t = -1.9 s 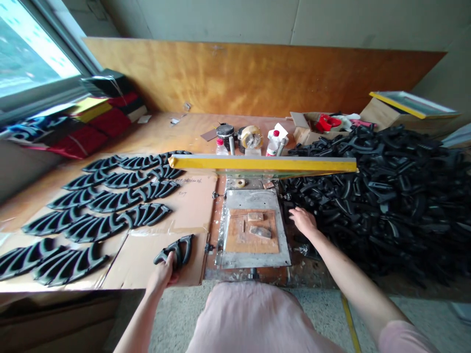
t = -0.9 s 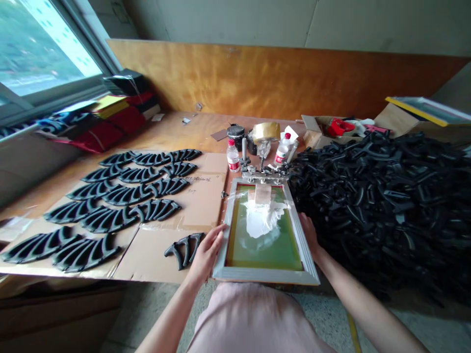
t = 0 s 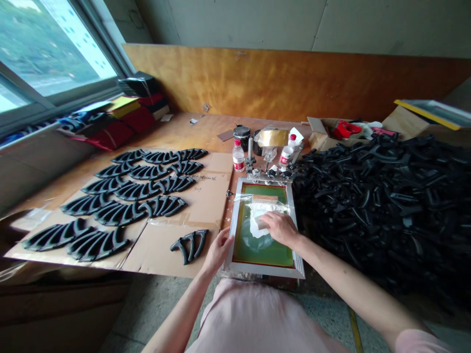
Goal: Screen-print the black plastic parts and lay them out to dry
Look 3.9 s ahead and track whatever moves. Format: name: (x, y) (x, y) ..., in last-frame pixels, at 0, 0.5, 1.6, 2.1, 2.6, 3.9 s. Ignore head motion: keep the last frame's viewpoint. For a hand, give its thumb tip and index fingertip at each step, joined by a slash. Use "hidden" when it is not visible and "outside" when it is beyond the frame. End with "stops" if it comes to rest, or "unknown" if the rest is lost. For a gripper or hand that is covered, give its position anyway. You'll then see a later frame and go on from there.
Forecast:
screen-printing frame with yellow edge: (265, 226) (269, 226) (288, 170) (288, 170) (270, 222) (271, 217)
wooden squeegee: (263, 222) (271, 186) stops
black plastic part: hidden hidden (160, 264) (165, 259) (171, 252) (171, 252)
black plastic part: hidden hidden (300, 215) (265, 227) hidden hidden
left hand: (233, 236)/(232, 230) (226, 222)/(231, 219) (175, 252)/(180, 262) (204, 212)/(203, 218) (222, 215)/(230, 214) (222, 211)/(230, 209)
right hand: (268, 228)/(265, 228) (283, 181)/(285, 169) (297, 213)/(298, 222) (269, 225)/(266, 225) (303, 209)/(296, 210) (288, 179)/(290, 169)

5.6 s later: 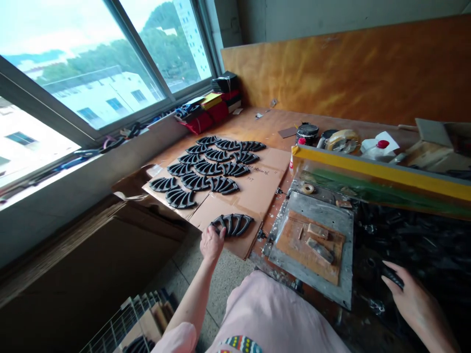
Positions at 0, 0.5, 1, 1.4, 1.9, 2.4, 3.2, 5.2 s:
screen-printing frame with yellow edge: (368, 184) (368, 184) (368, 184) (368, 184) (357, 224) (315, 239) (312, 235) (367, 179)
wooden squeegee: (332, 194) (332, 194) (332, 194) (332, 194) (332, 194) (319, 217) (315, 224) hidden
nested bunch of black plastic parts: (235, 225) (231, 218) (213, 203) stops
black plastic part: (230, 225) (227, 216) (213, 200) hidden hidden hidden hidden hidden
black plastic part: (224, 224) (220, 214) (208, 197) hidden hidden hidden hidden hidden
black plastic part: (216, 226) (214, 217) (203, 199) hidden hidden hidden hidden hidden
black plastic part: (392, 276) (375, 267) (344, 249) (310, 234) hidden hidden hidden (259, 220)
left hand: (225, 228)/(219, 229) (238, 231)/(233, 221) (214, 215)/(213, 206) (250, 189)/(249, 184) (281, 187)/(289, 198) (279, 233)/(276, 221) (278, 233)/(276, 223) (267, 225)/(263, 235)
right hand: (385, 276)/(382, 264) (368, 266)/(367, 255) (351, 256)/(344, 248) (317, 241)/(307, 234) (334, 255)/(328, 251) (317, 221)/(316, 211) (313, 223)/(313, 221) (367, 262)/(369, 255)

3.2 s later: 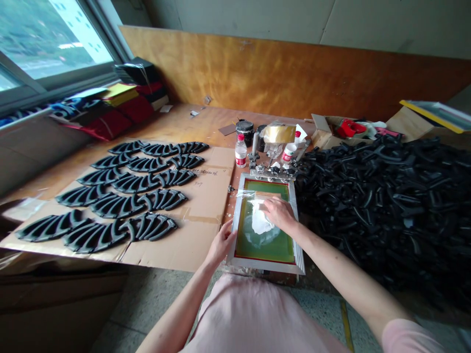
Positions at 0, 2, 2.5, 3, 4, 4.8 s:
screen-printing frame with yellow edge: (266, 221) (290, 164) (290, 164) (275, 222) (270, 222) (294, 167)
wooden squeegee: (266, 210) hidden hidden (273, 188) (271, 219) hidden
black plastic part: hidden (214, 225) (204, 233) stops
black plastic part: hidden (316, 216) (273, 220) hidden hidden (262, 215)
left hand: (237, 231)/(234, 221) (225, 227)/(223, 238) (222, 182)/(227, 180) (231, 223)/(233, 218) (237, 231)/(233, 222) (258, 216)/(262, 222)
right hand: (264, 210)/(264, 208) (305, 225)/(305, 219) (283, 220)/(277, 218) unknown

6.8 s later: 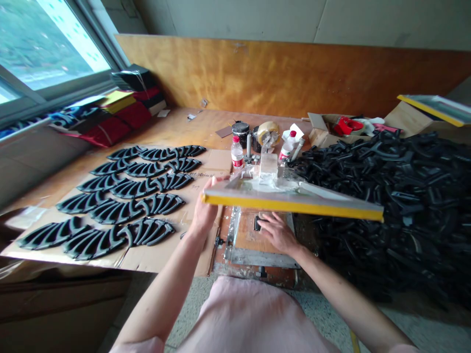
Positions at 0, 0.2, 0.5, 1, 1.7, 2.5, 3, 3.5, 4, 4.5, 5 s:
screen-printing frame with yellow edge: (280, 193) (269, 222) (263, 223) (263, 224) (283, 188) (291, 167) (291, 167) (270, 222) (263, 223) (264, 224) (288, 173)
wooden squeegee: (269, 165) (269, 165) (263, 204) (261, 222) (270, 164) (270, 164) (270, 164) (270, 164) (263, 235) (262, 222) (270, 156)
black plastic part: (261, 223) hidden hidden hidden (266, 225) (171, 251) (178, 248) stops
black plastic part: hidden hidden hidden hidden hidden (326, 221) (266, 224) hidden hidden hidden (170, 253)
left hand: (220, 183)/(229, 185) (225, 214)/(231, 213) (233, 229)/(229, 220) (233, 229)/(231, 222) (217, 177)/(227, 175) (183, 246)/(186, 253) unknown
right hand: (258, 235)/(254, 224) (297, 205)/(294, 199) (264, 210)/(262, 202) (272, 227)/(263, 227) (298, 191)/(299, 195) (321, 223)/(324, 220) (271, 224)/(264, 218) unknown

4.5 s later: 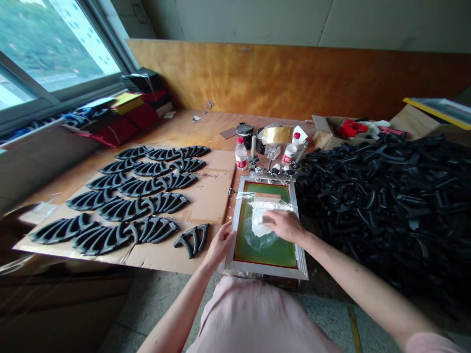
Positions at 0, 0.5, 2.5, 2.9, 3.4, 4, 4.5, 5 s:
screen-printing frame with yellow edge: (267, 225) (292, 174) (270, 224) (266, 224) (266, 224) (295, 172) (294, 177) (294, 177)
wooden squeegee: (266, 222) (275, 157) (275, 157) (267, 219) (267, 235) hidden hidden hidden
black plastic part: hidden hidden hidden hidden hidden (270, 225) (232, 235) (169, 261)
left hand: (236, 231)/(234, 223) (221, 168)/(235, 167) (227, 226)/(231, 219) (234, 235)/(231, 226) (234, 234)/(231, 226) (219, 168)/(236, 170) (235, 235)/(239, 238) (179, 251)/(184, 266)
right hand: (266, 223)/(261, 217) (282, 214)/(289, 216) unknown

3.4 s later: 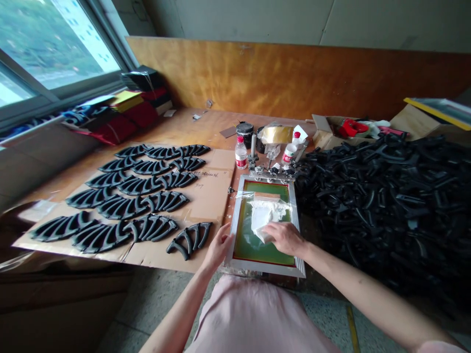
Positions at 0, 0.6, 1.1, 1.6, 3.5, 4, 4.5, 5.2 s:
screen-printing frame with yellow edge: (266, 224) (295, 171) (293, 176) (293, 176) (293, 176) (293, 176) (275, 219) (266, 225)
wooden squeegee: (266, 233) hidden hidden hidden (277, 170) (277, 170) (277, 170) (269, 237)
black plastic part: (204, 234) (204, 234) (204, 234) (204, 234) (226, 152) stops
black plastic part: (196, 236) (196, 236) (196, 236) (196, 236) (220, 152) stops
black plastic part: (187, 240) (187, 240) (187, 240) (187, 240) (214, 150) (215, 154) stops
black plastic part: (177, 248) (177, 248) (177, 248) (177, 248) (209, 150) (210, 155) stops
black plastic part: hidden (269, 224) (231, 234) (168, 260) (204, 153) stops
black plastic part: hidden hidden hidden (323, 226) hidden (260, 224) hidden hidden
left hand: (233, 233)/(231, 225) (218, 166)/(235, 168) (234, 234)/(238, 237) (179, 250)/(183, 265) (224, 158)/(221, 155) (227, 158)/(229, 157) (229, 205)/(236, 206) (235, 229)/(233, 221)
right hand: (266, 233)/(262, 231) (284, 213)/(287, 214) (254, 243)/(255, 243) (329, 224)/(322, 224) unknown

